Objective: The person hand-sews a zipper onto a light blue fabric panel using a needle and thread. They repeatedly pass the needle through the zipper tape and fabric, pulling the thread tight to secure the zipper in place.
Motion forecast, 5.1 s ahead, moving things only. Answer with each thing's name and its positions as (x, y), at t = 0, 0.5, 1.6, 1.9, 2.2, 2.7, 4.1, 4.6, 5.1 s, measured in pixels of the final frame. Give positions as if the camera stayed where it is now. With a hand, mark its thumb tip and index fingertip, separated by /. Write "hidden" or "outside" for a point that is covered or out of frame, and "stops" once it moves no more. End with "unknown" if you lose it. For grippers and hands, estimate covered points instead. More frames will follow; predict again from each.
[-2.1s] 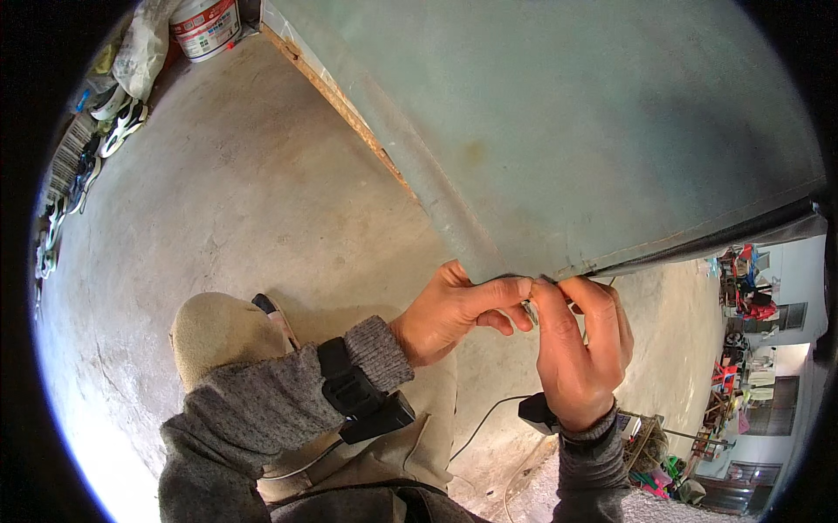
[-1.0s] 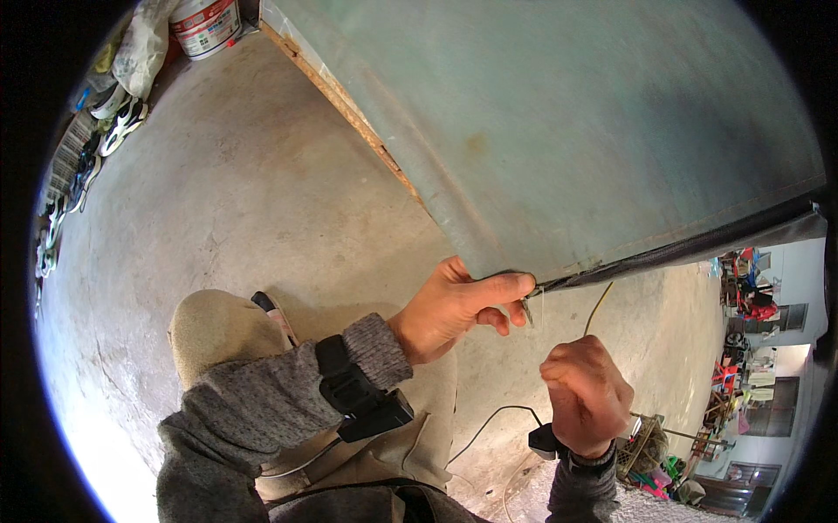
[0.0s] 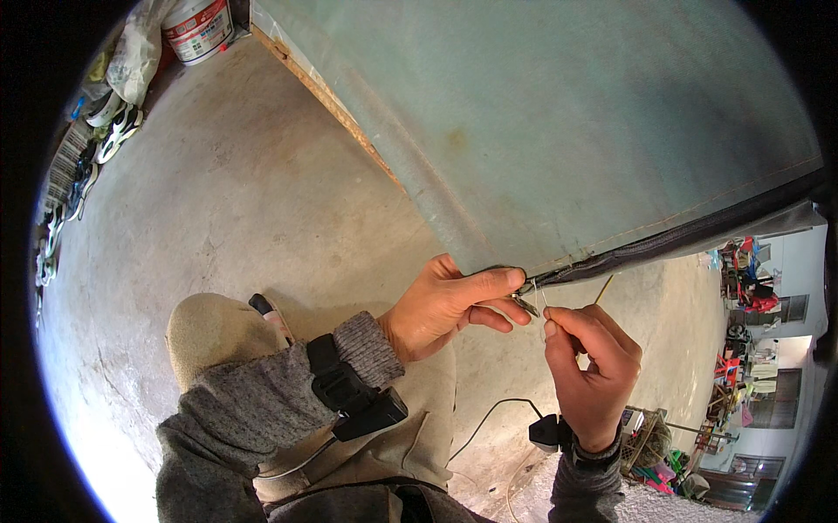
sewing needle with white thread: (545, 303) (542, 302) (543, 293) (545, 297) (544, 297) (545, 288) (538, 278) stops
right hand: (553, 326)/(551, 312) (552, 322)/(551, 308) (549, 318)/(550, 304) (551, 324)/(553, 307) (550, 323)/(552, 306) (557, 308)/(555, 291) (549, 292)/(561, 281) (526, 293)/(528, 262) (535, 283)/(537, 272)

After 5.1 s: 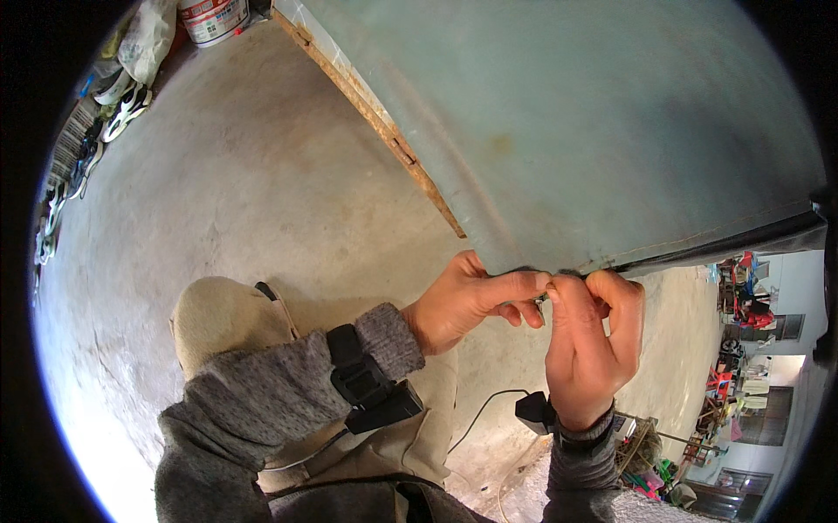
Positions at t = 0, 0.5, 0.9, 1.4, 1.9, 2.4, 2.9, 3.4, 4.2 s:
sewing needle with white thread: (565, 289) (568, 292) (565, 296) (563, 315) (546, 335) (556, 343) (562, 339) (570, 318) (562, 301)
right hand: (559, 289)/(563, 279) (598, 301)/(607, 292) (576, 313)/(590, 301) (563, 329)/(577, 326) (545, 349)/(557, 342) (559, 350)/(568, 342) (561, 353)/(567, 340) (569, 337)/(572, 325) (572, 321)/(571, 308)

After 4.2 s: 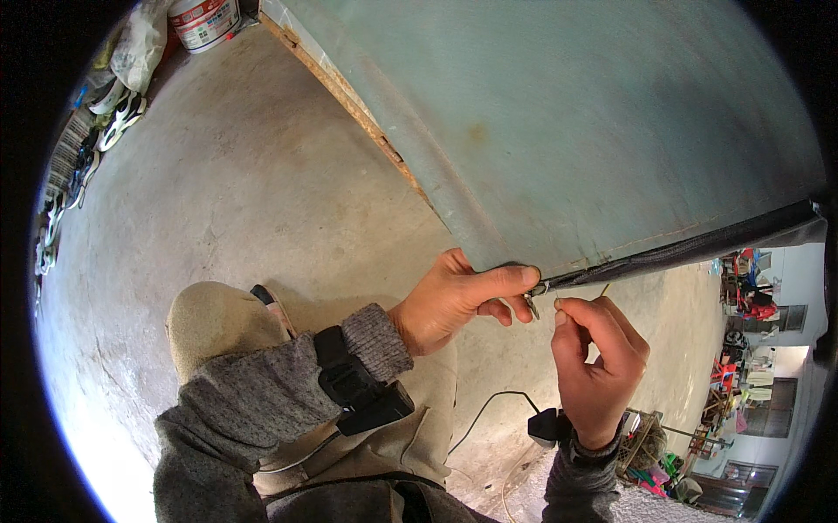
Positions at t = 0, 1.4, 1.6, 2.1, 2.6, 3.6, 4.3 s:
sewing needle with white thread: (555, 297) (547, 280) hidden hidden hidden (564, 292) (568, 290)
right hand: (566, 318)/(564, 304) (556, 295)/(564, 283) (549, 297)/(550, 268) (548, 297)/(550, 281) (559, 285)/(554, 272) (575, 306)/(578, 287) (575, 304)/(580, 287)

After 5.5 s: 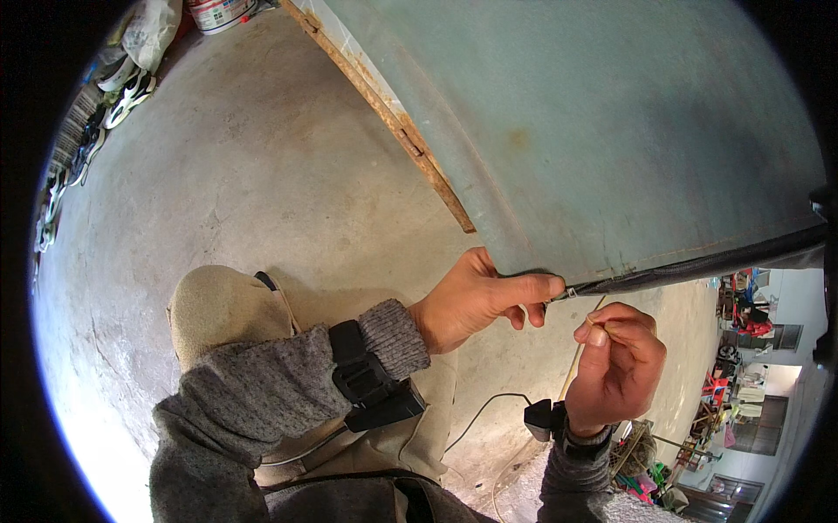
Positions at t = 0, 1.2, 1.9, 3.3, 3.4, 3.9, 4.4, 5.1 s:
sewing needle with white thread: (598, 327) (587, 361) (575, 311) (582, 297) (581, 300) (584, 298) (582, 295) (567, 287)
left hand: (560, 285)/(554, 288) (555, 282)/(550, 281) (551, 279)/(549, 278) (551, 272)/(549, 285) stops
right hand: (587, 327)/(608, 321) (586, 362)/(605, 351) (579, 333)/(582, 318) (585, 330)/(592, 316) (589, 326)/(591, 310) (601, 310)/(594, 287) (598, 304)/(594, 283) (579, 302)/(586, 281)

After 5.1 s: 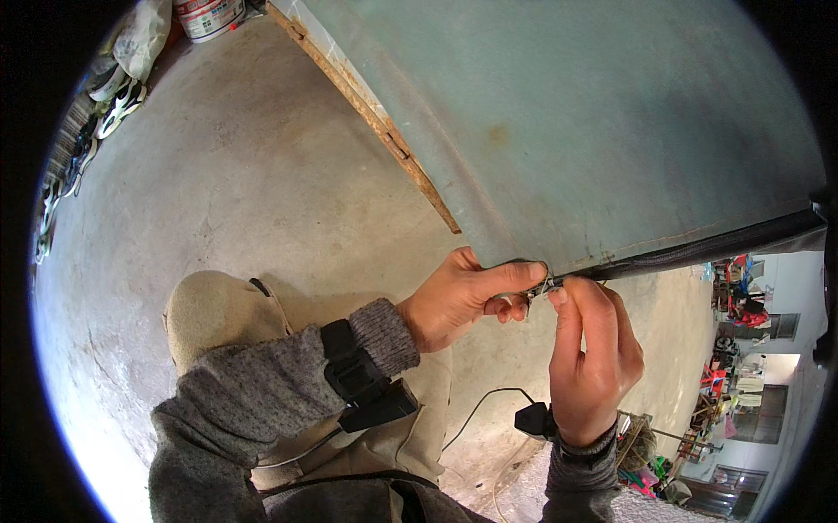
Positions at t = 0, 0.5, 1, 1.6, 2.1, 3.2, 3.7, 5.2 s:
sewing needle with white thread: (554, 284) hidden hidden hidden (567, 282) (569, 294) (563, 293) (554, 286)
left hand: (537, 265)/(539, 273) (540, 277)/(542, 285) (548, 276)/(545, 285) (549, 279)/(542, 285) (549, 274)/(541, 289) (548, 286)/(540, 291) (543, 289)/(542, 290) (528, 291)/(541, 276)
right hand: (566, 298)/(572, 277) (547, 296)/(553, 265) (573, 267)/(578, 265) (574, 280)/(580, 273) (584, 281)/(582, 274) (574, 297)/(579, 289) (567, 303)/(570, 288) (570, 285)/(558, 281)

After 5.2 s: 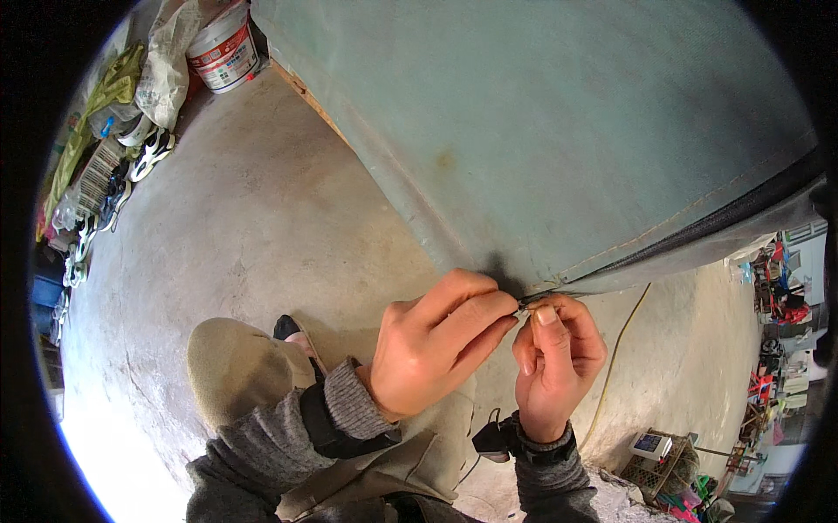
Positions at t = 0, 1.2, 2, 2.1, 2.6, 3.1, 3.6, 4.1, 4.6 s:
sewing needle with white thread: (528, 310) (516, 305) (538, 299) (540, 297) (540, 291) (519, 297) (504, 290) (471, 345) (489, 323)
left hand: (500, 317)/(507, 301) (469, 306)/(486, 294) (504, 303)/(519, 286) (501, 299)/(519, 283) (489, 290)/(505, 280) (502, 298)/(505, 283) (489, 323)/(470, 302) (453, 375)/(433, 356) (483, 353)/(482, 295)
right hand: (544, 308)/(534, 305) (523, 315)/(534, 310) (534, 307)/(543, 302) (535, 305)/(546, 301) (540, 300)/(551, 300) (527, 307)/(544, 302) (537, 328)/(548, 323) (509, 350)/(520, 338) (506, 354)/(513, 352)

